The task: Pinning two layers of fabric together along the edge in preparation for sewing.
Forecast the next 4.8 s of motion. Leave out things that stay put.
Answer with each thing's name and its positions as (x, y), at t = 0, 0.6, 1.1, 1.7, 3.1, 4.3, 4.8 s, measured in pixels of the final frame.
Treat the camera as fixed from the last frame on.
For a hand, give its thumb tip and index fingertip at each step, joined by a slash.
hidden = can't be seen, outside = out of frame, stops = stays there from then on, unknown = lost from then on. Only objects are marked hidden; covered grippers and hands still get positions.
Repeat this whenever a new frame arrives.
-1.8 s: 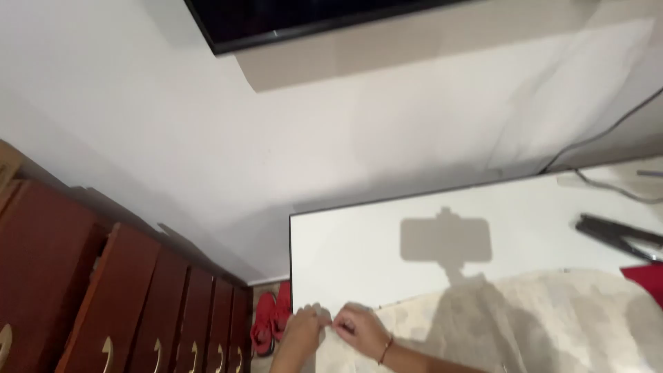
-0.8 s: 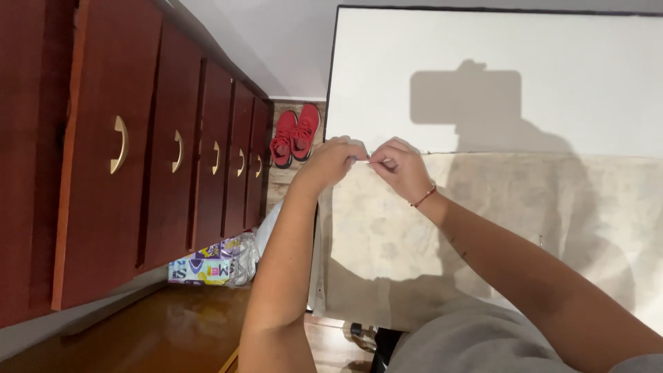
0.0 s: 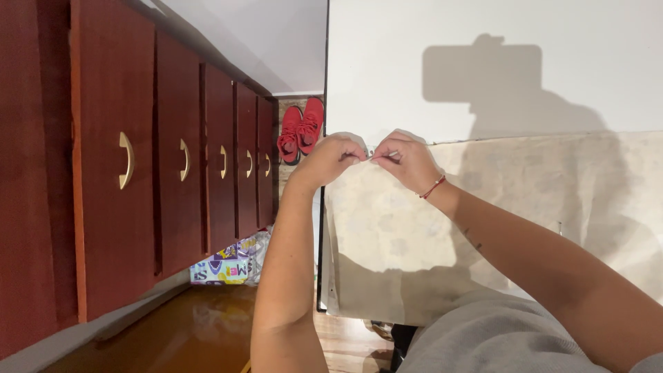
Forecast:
left hand: (362, 161)/(365, 161) (365, 151)/(370, 147) (392, 153)/(392, 152) (390, 151)/(391, 150) (384, 166)/(390, 154) (406, 179)/(383, 152) (417, 179)/(393, 151)
right hand: (378, 160)/(376, 155) (411, 143)/(407, 137) (408, 152)/(411, 146) (410, 149)/(416, 149) (418, 161)/(412, 155) (421, 162)/(414, 153) (427, 162)/(416, 151)

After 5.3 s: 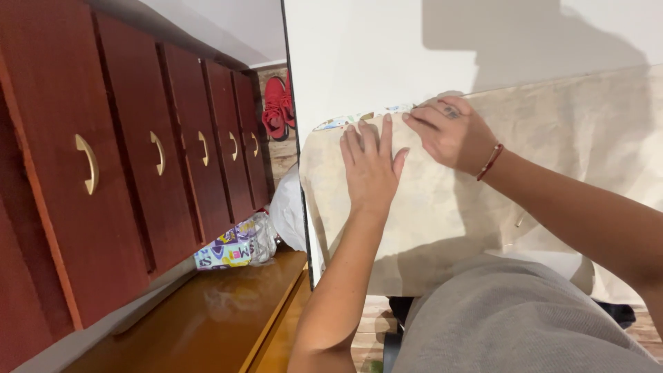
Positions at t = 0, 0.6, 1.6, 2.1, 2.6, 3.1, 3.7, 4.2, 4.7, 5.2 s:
cream patterned fabric layers: (477, 186) (479, 183) (478, 183) (497, 182) stops
sewing pin: (520, 220) (520, 220) (520, 220) (520, 220) (515, 222) (436, 144) (419, 109) (390, 115) stops
left hand: (409, 149)/(386, 117) (403, 144)/(387, 116) (410, 151)/(386, 119) (418, 154)/(396, 119) (418, 150)/(396, 119) (416, 151)/(394, 118) (413, 150)/(393, 117) (406, 147)/(388, 119) (371, 122)/(368, 123) (371, 118)/(371, 119)
right hand: (418, 130)/(408, 120) (408, 112)/(406, 113) (410, 116)/(416, 118) (440, 133)/(432, 128) (518, 228)/(518, 218) (439, 144)/(433, 136) (423, 108)/(429, 111) (397, 114)/(395, 116) (394, 115)/(394, 120) (396, 114)/(400, 123)

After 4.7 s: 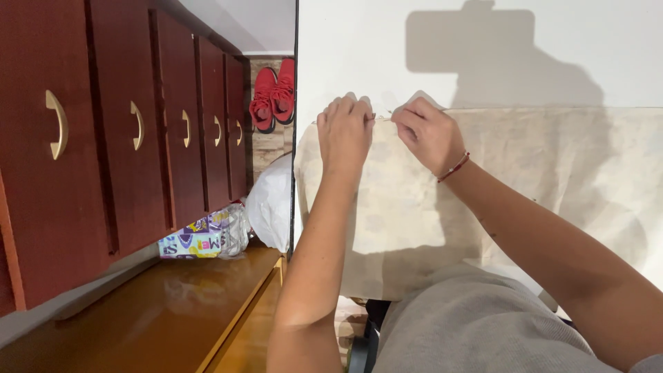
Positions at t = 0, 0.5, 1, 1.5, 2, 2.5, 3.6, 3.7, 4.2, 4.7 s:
cream patterned fabric layers: (471, 197) (475, 198) (477, 198) (481, 197) (480, 196) (480, 193) (511, 198) stops
left hand: (372, 122)/(368, 122) (371, 118)/(371, 119) (375, 119)/(376, 116) (380, 122)/(387, 123) (382, 123)/(389, 125) (375, 121)/(384, 122) (357, 133)/(369, 110) (377, 169)/(376, 142) (385, 189)/(382, 165) (367, 190)/(375, 178)
right hand: (397, 118)/(395, 122) (399, 116)/(402, 126) (395, 118)/(392, 119) (399, 119)/(397, 121) (396, 121)/(395, 119) (398, 134)/(394, 127) (477, 130)/(472, 109) (551, 135)/(545, 119) (558, 205)/(563, 203) (570, 203)/(571, 200)

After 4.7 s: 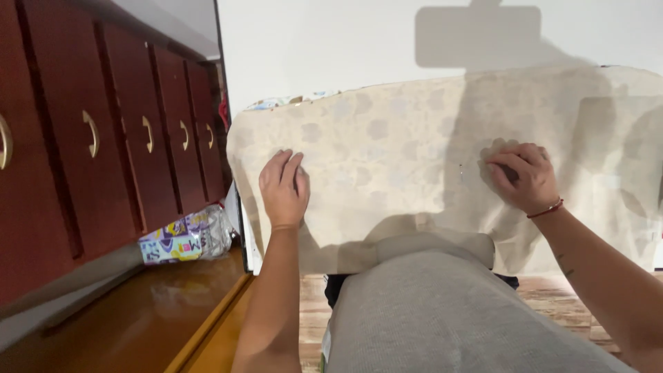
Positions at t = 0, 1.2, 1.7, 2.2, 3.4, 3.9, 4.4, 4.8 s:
left hand: (297, 169)/(302, 157) (300, 171)/(304, 159) (299, 169)/(302, 157) (294, 166)/(296, 155) (213, 148)/(226, 148) unknown

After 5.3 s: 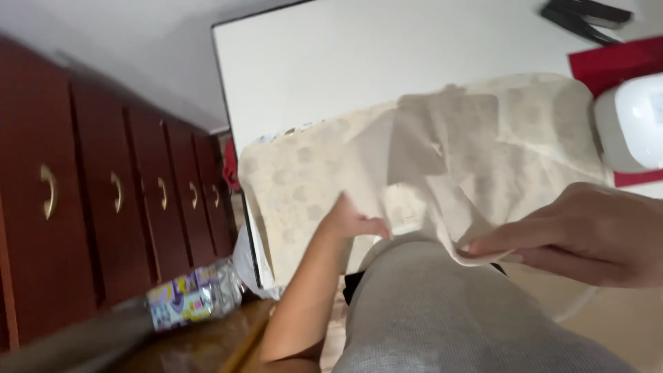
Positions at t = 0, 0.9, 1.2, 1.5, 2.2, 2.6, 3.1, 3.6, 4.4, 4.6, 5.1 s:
plain beige fabric panel: (456, 197) (407, 160) (407, 158) (406, 148) (418, 155) stops
left hand: (381, 220)/(380, 191) (263, 239)/(264, 218) (296, 219)/(281, 204) (279, 230)/(259, 225) (289, 312)/(288, 312) (296, 293)/(307, 280) (299, 264)/(279, 264) (299, 263)/(289, 264) stops
right hand: (515, 249)/(467, 241) (440, 84)/(440, 70) (483, 39)/(477, 38) (498, 44)/(494, 29) (602, 81)/(596, 85) (565, 117)/(555, 104) (558, 103)/(559, 103) (573, 118)/(554, 99) (551, 111)/(553, 103) (550, 111)/(555, 103) (555, 113)/(555, 102)

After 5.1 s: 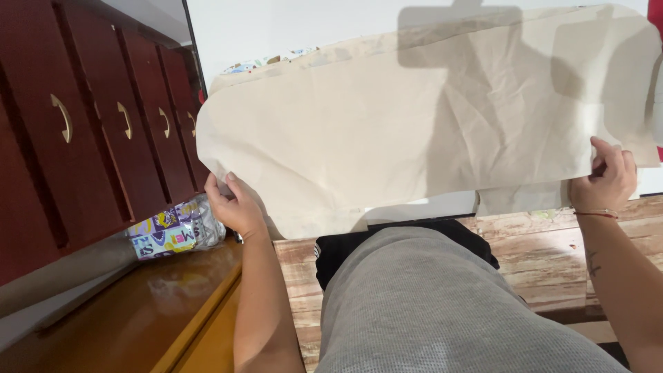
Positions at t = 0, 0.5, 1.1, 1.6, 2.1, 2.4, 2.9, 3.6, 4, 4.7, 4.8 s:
cream patterned fabric layers: (326, 224) (326, 224) (326, 224) (326, 224) (326, 224) (326, 224) (326, 224) (326, 224) (326, 224) (425, 95) (427, 93)
plain beige fabric panel: (414, 122) (416, 123) (417, 122) (414, 122) (411, 118) outside outside outside stops
sewing pin: hidden hidden hidden hidden hidden (444, 118) (444, 118) (445, 108) (439, 123) (428, 115) (428, 115)
left hand: (226, 177)/(213, 174) (225, 178)/(214, 174) (226, 177)/(213, 173) (225, 177)/(211, 173) (212, 171)/(209, 167) (49, 53)/(14, 17) outside (277, 72)/(269, 55) (277, 72)/(269, 60) (332, 50)/(330, 39) (335, 48)/(335, 38)
right hand: (583, 155)/(589, 142) (592, 175)/(590, 142) (582, 157)/(591, 141) (580, 154)/(590, 143) (587, 145)/(573, 134) unknown

